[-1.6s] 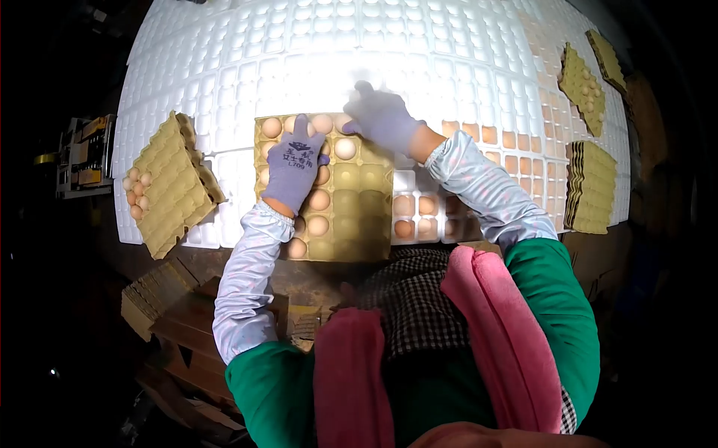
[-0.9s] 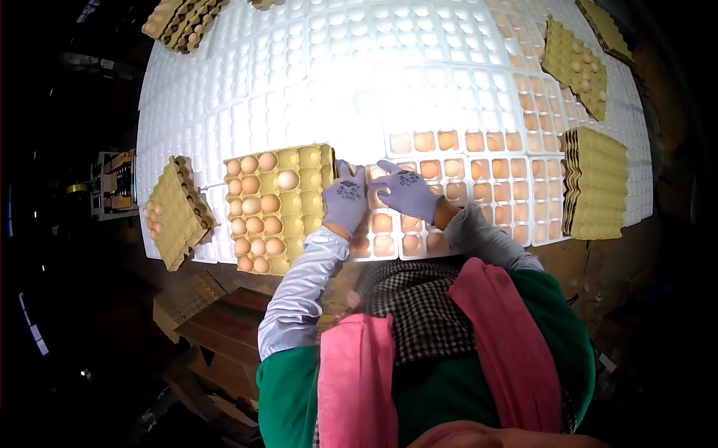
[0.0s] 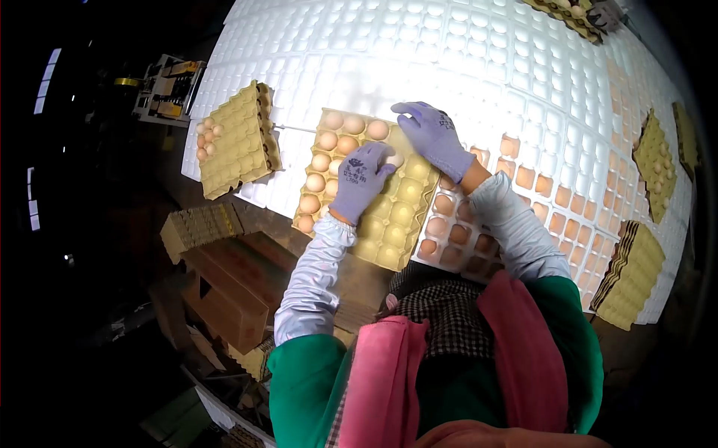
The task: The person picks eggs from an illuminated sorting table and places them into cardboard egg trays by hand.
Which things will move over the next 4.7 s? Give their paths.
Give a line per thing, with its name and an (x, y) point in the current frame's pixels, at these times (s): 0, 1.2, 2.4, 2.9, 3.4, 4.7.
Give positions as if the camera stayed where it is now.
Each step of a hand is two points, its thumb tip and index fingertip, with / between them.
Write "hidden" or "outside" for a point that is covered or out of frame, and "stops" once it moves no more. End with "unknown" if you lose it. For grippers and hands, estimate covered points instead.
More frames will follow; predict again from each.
pale egg: hidden hidden (351, 157) (320, 169) (301, 182) hidden
brown egg: hidden hidden hidden (527, 160) (368, 175) (445, 195)
left hand: (391, 166)/(390, 148) (329, 126)/(333, 113) (565, 147)/(566, 131) (319, 172)/(321, 153) (307, 188)/(306, 170) (330, 196)/(333, 178)
right hand: (402, 118)/(396, 109) (353, 152)/(357, 143) (579, 175)/(586, 165) (528, 166)/(531, 151) (370, 165)/(365, 160) (438, 160)/(425, 163)

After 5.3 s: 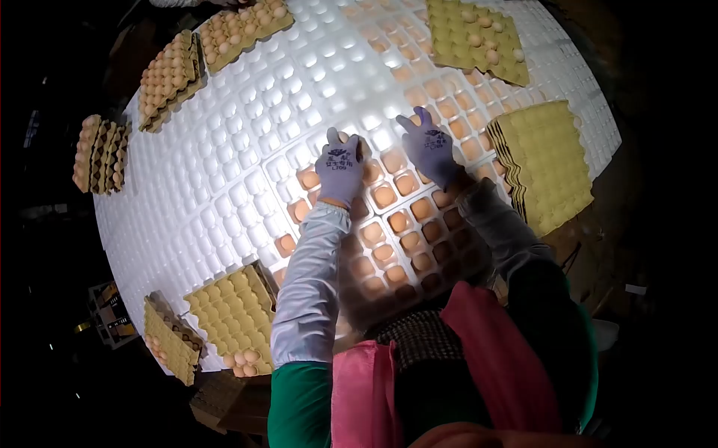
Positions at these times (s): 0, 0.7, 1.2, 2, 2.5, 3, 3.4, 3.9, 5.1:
yellow-green cardboard egg tray: (236, 319) (236, 319) (236, 319) (236, 319) (236, 319) (236, 319) (236, 319) (236, 319) (554, 159)
pair of brown eggs: hidden hidden (227, 365) (228, 384) (210, 384) (272, 210) hidden hidden hidden
brown egg: (250, 370) (250, 370) (250, 370) (250, 370) (238, 347) (323, 170) (319, 144) (319, 144) hidden
left hand: (360, 156)/(356, 142) (378, 118)/(371, 100) (222, 357)/(210, 354) (230, 386)/(219, 377) (201, 385)/(194, 372) (281, 211)/(263, 196) (286, 164)/(278, 150) (194, 335)/(183, 336) (250, 351)/(235, 338)
right hand: (409, 137)/(400, 119) (385, 102)/(376, 97) (272, 263)/(264, 253) (230, 367)/(230, 356) (256, 366)/(251, 357) (323, 181)/(328, 154) (337, 149)/(329, 135) (280, 260)/(277, 241) (596, 174)/(602, 155)

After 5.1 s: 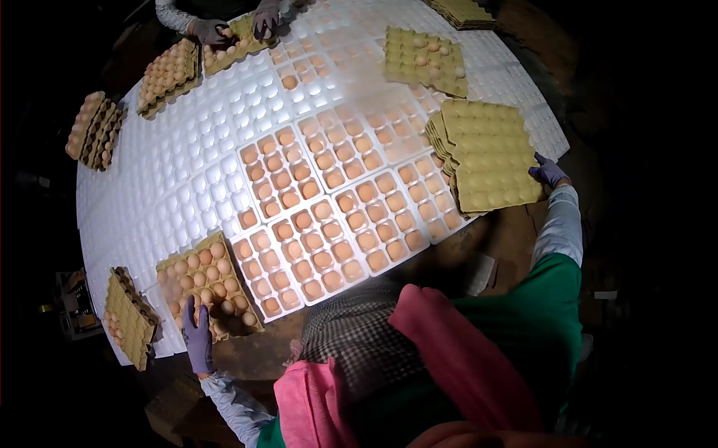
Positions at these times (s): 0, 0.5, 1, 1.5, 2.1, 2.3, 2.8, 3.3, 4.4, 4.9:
yellow-green cardboard egg tray: (209, 291) (209, 291) (208, 290) (303, 227) (327, 207) stops
handful of brown eggs: hidden hidden hidden hidden (302, 259) (277, 265) (266, 263) (268, 231) hidden hidden
handful of pale eggs: hidden hidden hidden hidden (388, 216) (403, 212) (409, 208) (382, 172) hidden hidden
left hand: (202, 308)/(190, 297) (178, 332)/(167, 327) (162, 305)/(168, 305) (240, 257)/(239, 248) (309, 269)/(300, 251) (277, 269)/(273, 255) (258, 260)/(264, 246) (273, 235)/(261, 225) (307, 96)/(306, 87) (333, 179)/(329, 168)
right hand: (530, 160)/(537, 146) (436, 150)/(455, 134) (223, 288)/(234, 279) (348, 193)/(345, 192) (393, 226)/(387, 211) (397, 217)/(395, 206) (405, 205)/(400, 193) (380, 180)/(378, 163) (340, 108)/(338, 102) (359, 164)/(351, 155)

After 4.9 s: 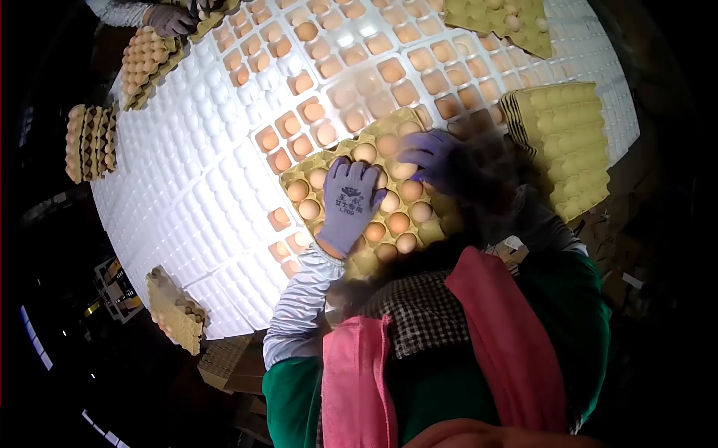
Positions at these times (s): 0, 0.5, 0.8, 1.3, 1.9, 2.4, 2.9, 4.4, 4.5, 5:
pale egg: (404, 167) (499, 27) (493, 11) hidden hidden hidden hidden hidden hidden hidden
handful of brown eggs: (379, 179) (323, 150) (366, 151) (386, 144) (321, 174) (274, 117) (276, 68) hidden hidden hidden
handful of brown eggs: hidden hidden hidden (429, 156) (445, 141) (402, 66) (359, 27) hidden hidden hidden
brown egg: (375, 232) (375, 232) (375, 232) (375, 232) (375, 232) (375, 232) hidden (374, 230) (374, 231) (377, 170)
left hand: (383, 191)/(377, 175) (316, 144)/(324, 139) (373, 163)/(364, 140) (393, 163)/(383, 142) (294, 169)/(322, 152) (274, 120)/(275, 116) (279, 73)/(272, 63) (326, 242)/(322, 230) (329, 246)/(324, 232) (360, 240)/(321, 194)
right hand: (418, 173)/(408, 162) (492, 32)/(503, 19) (484, 9)/outside (442, 158)/(432, 137) (444, 151)/(431, 126) (402, 65)/(396, 64) (353, 35)/(350, 19) (378, 242)/(374, 233) (379, 240)/(371, 229) (383, 187)/(366, 189)

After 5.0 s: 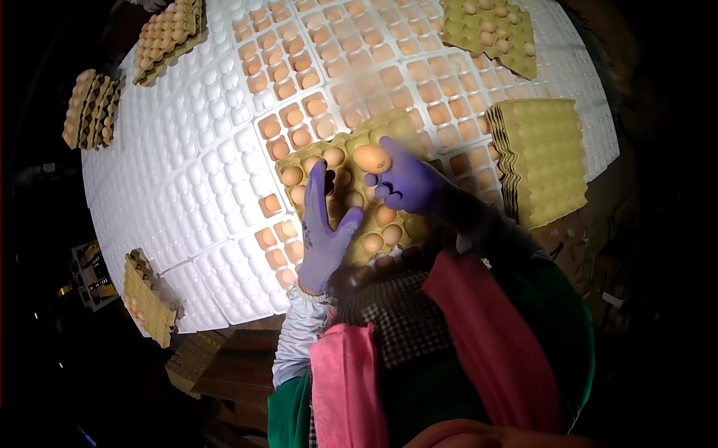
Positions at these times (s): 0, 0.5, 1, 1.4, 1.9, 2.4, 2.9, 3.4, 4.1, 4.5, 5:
brown egg: (372, 159) (455, 244) (514, 314) hidden hidden hidden hidden hidden hidden hidden hidden
handful of brown eggs: hidden hidden hidden (402, 188) (396, 182) (396, 228) (252, 221) (234, 200) hidden hidden hidden
handful of brown eggs: hidden hidden hidden (378, 246) (395, 234) (320, 215) (237, 218) hidden hidden hidden hidden
handful of brown eggs: hidden hidden hidden hidden hidden hidden hidden hidden (306, 224) (321, 190) (291, 201)
handful of brown eggs: hidden hidden hidden hidden hidden hidden hidden hidden (348, 209) (374, 197) (384, 209)
left hand: (356, 211)/(324, 165) (507, 269)/(509, 258) (450, 313)/(460, 305) (379, 259)/(376, 238) (404, 245)/(395, 231) (337, 234)/(336, 223) (250, 226)/(238, 213) (225, 204)/(221, 188) (311, 232)/(304, 214) (338, 211)/(330, 198) (292, 200)/(286, 188)
right hand: (381, 165)/(364, 168) (499, 289)/(498, 268) (507, 321)/(516, 304) (406, 214)/(398, 201) (408, 196)/(402, 177) (399, 199)/(376, 224) (257, 232)/(251, 211) (229, 199)/(225, 183) (355, 216)/(344, 199) (378, 204)/(371, 190) (387, 228)/(384, 210)

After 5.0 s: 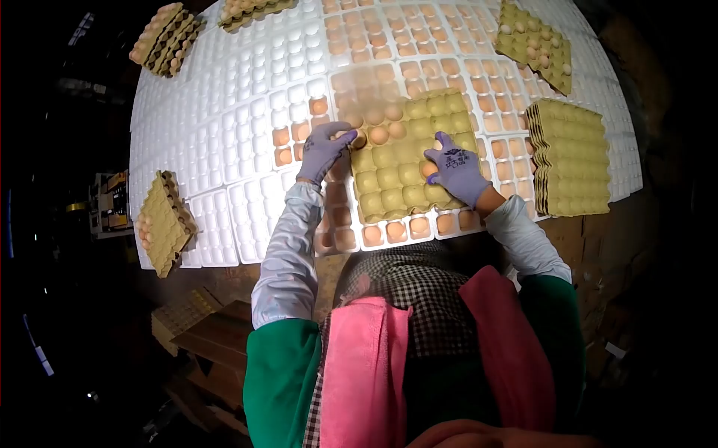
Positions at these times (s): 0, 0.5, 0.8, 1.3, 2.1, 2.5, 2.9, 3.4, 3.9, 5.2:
yellow-green cardboard egg tray: (411, 156) (411, 156) (411, 156) (411, 156) (411, 156) (411, 156) (411, 156) (411, 156) (411, 156) (575, 162)
handful of brown eggs: (349, 137) (337, 137) (251, 243) (277, 249) hidden hidden hidden hidden hidden hidden
handful of brown eggs: (432, 160) (399, 172) (325, 202) (291, 208) hidden hidden hidden hidden hidden hidden
handful of brown eggs: hidden hidden hidden hidden (351, 114) (375, 132) (283, 125) hidden hidden hidden
handful of brown eggs: hidden hidden hidden hidden (397, 124) (382, 111) (374, 110) (296, 106) hidden hidden
left hand: (351, 134)/(347, 126) (341, 139)/(330, 126) (240, 242)/(251, 231) (290, 254)/(282, 242) (357, 127)/(357, 106) (369, 130)/(370, 121) (289, 123)/(276, 118) (283, 102)/(281, 88) (277, 106)/(279, 89) (563, 106)/(551, 106)
right hand: (431, 178)/(431, 161) (389, 184)/(388, 163) (323, 188)/(321, 198) (296, 224)/(285, 211) (398, 128)/(396, 114) (393, 112)/(385, 98) (375, 129)/(375, 108) (295, 117)/(295, 104) (302, 93)/(301, 76) (585, 212)/(583, 209)

